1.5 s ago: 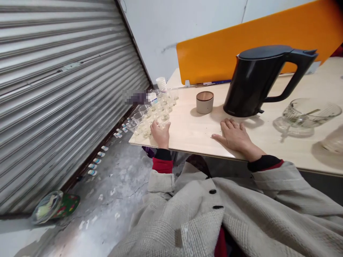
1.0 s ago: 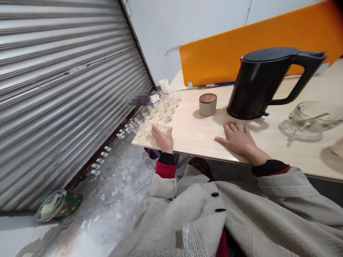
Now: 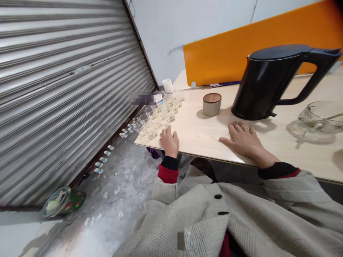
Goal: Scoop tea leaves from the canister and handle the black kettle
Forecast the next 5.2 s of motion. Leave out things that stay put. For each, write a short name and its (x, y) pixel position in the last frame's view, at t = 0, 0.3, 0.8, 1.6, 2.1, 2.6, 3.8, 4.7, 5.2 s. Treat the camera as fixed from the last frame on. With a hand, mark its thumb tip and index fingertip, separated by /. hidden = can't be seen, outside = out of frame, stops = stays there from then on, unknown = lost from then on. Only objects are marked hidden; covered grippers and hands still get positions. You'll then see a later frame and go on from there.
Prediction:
clear plastic cup: hidden hidden hidden outside (237, 115) (211, 119) stops
left hand: (174, 133)/(172, 126) (200, 138)/(200, 132) (206, 137)/(205, 134) (206, 138)/(206, 134) (203, 137)/(204, 135) (203, 138)/(204, 135) (205, 139)/(211, 134) stops
right hand: (222, 137)/(229, 127) (227, 137)/(232, 124) outside outside (243, 116)/(237, 121) (209, 119)/(207, 118) (236, 133)/(229, 130) (229, 139)/(220, 135) (223, 128)/(217, 130)

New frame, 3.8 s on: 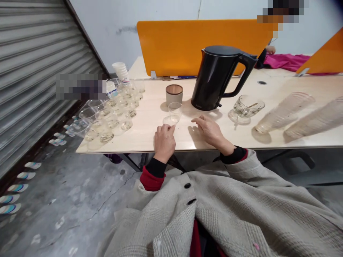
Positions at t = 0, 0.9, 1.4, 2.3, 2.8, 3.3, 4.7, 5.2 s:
beige ceramic tea canister: (174, 96) (174, 96) (174, 96) (174, 98) (174, 98) (191, 106) (179, 129) (180, 130)
round wooden canister lid: (174, 89) (174, 89) (174, 89) (174, 89) (173, 88) (195, 96) (201, 124) (203, 123)
left hand: (171, 133)/(176, 127) (171, 133)/(175, 126) (172, 133)/(175, 127) (176, 135)/(175, 129) (177, 135)/(175, 128) (177, 133)/(171, 122) (188, 138)/(173, 119) (189, 139)/(173, 119)
right hand: (197, 124)/(191, 122) (192, 130)/(184, 127) (187, 120)/(182, 123) (173, 89)/(176, 80) (169, 93)/(171, 83) (189, 107)/(189, 82) (193, 129)/(197, 118) (246, 106)/(247, 104)

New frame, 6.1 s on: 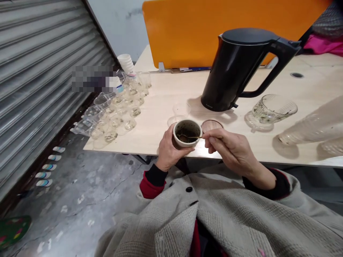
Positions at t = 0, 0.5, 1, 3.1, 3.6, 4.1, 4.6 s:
long gold spoon: (199, 137) (200, 129) (199, 136) hidden (285, 101) (272, 111) (275, 111)
right hand: (209, 139)/(201, 140) (216, 122)/(211, 127) (203, 130)/(201, 135) unknown

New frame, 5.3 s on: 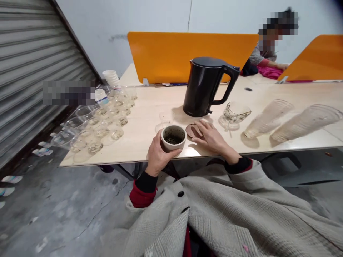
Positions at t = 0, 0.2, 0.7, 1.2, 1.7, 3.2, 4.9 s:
beige ceramic tea canister: (173, 139) (173, 139) (171, 141) (168, 142) (169, 141) hidden (162, 104)
round wooden canister lid: (193, 131) (194, 131) (176, 132) (170, 137) (169, 136) hidden (161, 96)
right hand: (192, 138)/(193, 124) (190, 137)/(190, 124) (170, 145)/(167, 122) (166, 147)/(166, 127) (165, 148)/(166, 127) (191, 145)/(188, 137) (201, 113)/(211, 97)

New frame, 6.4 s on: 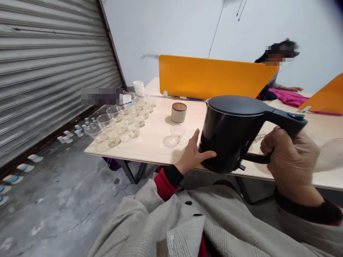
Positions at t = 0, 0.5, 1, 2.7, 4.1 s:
black electric kettle: (229, 133) (225, 138) (220, 141) (215, 142) (215, 143)
left hand: (218, 153)/(201, 128) (223, 159)/(211, 142) (219, 158)/(209, 144) (210, 155)/(207, 143) (213, 158)/(208, 145)

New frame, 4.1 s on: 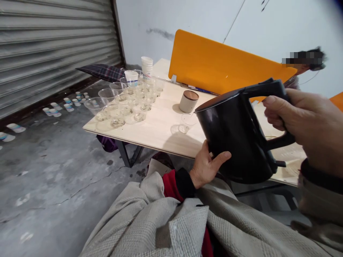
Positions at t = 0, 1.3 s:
black electric kettle: (235, 137) (231, 98)
left hand: (233, 152)/(221, 138) (178, 134)/(178, 129)
right hand: (263, 100)/(274, 114) (264, 85)/(263, 95)

